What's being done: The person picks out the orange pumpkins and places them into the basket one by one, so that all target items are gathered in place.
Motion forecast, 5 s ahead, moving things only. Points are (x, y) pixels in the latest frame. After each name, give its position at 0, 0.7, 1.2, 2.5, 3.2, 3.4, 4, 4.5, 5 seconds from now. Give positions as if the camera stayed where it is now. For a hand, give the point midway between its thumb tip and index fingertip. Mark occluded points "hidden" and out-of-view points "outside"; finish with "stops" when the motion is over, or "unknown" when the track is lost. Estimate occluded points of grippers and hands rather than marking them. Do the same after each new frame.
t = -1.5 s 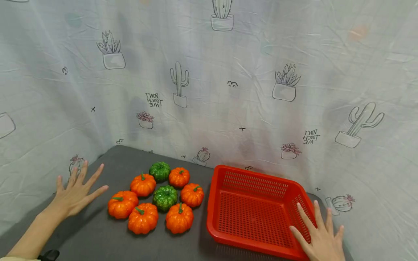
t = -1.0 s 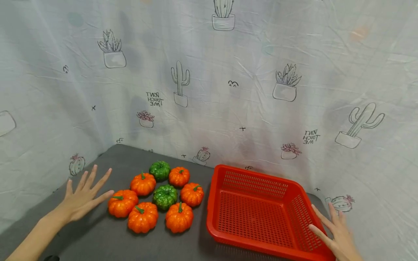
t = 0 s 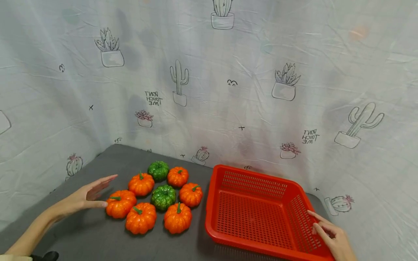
orange pumpkin: (121, 204) (121, 204) (122, 203) (120, 202) (135, 185) (147, 183) (182, 177) (204, 176) (229, 174)
left hand: (106, 190) (118, 198) (121, 204) (124, 200) (140, 181) (152, 180) (188, 176) (211, 177) (238, 174)

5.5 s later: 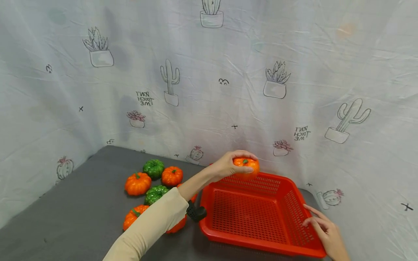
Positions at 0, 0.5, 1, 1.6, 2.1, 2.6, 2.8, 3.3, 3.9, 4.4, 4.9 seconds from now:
orange pumpkin: (246, 167) (269, 160) (277, 172) (273, 186) (269, 192) (269, 199) (270, 200) (271, 205) stops
left hand: (254, 166) (277, 158) (283, 171) (281, 188) (277, 193) (277, 200) (277, 201) (277, 205) (275, 204) stops

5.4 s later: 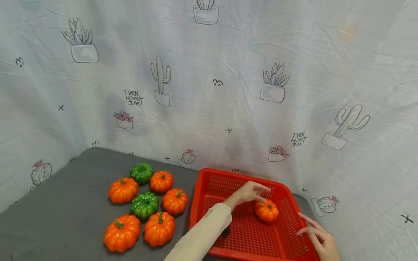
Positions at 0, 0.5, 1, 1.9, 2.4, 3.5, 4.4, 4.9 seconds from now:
left hand: (268, 199) (270, 188) (263, 195) (202, 248) (137, 243) (99, 213) (120, 232) (124, 242)

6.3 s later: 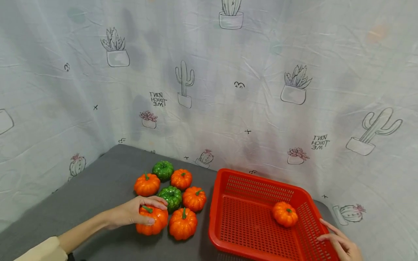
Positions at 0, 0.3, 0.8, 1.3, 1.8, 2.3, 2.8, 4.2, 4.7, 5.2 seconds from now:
orange pumpkin: (152, 218) (153, 206) (178, 194) (203, 195) (230, 199) (257, 214) (279, 230) (307, 202) (309, 221) (301, 230)
left hand: (157, 216) (159, 201) (184, 186) (209, 188) (237, 193) (266, 207) (290, 224) (317, 199) (317, 220) (311, 235)

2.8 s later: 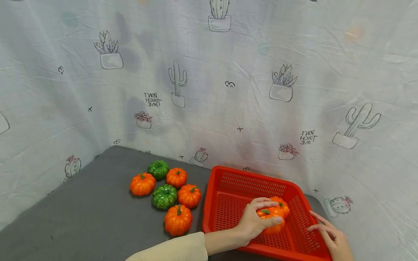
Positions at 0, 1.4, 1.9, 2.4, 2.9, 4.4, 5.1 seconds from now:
orange pumpkin: (270, 219) (295, 192) (298, 210) (291, 219) (289, 233) stops
left hand: (280, 214) (305, 190) (306, 210) (300, 224) (297, 239) (290, 243) (290, 242)

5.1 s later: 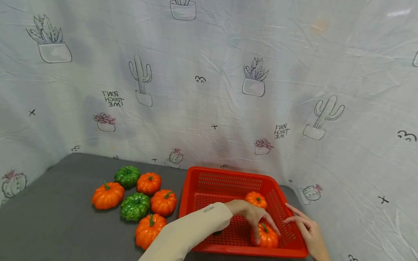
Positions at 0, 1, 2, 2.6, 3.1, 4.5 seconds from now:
left hand: (269, 241) (269, 237) (269, 236) (273, 215) (263, 202) (103, 194)

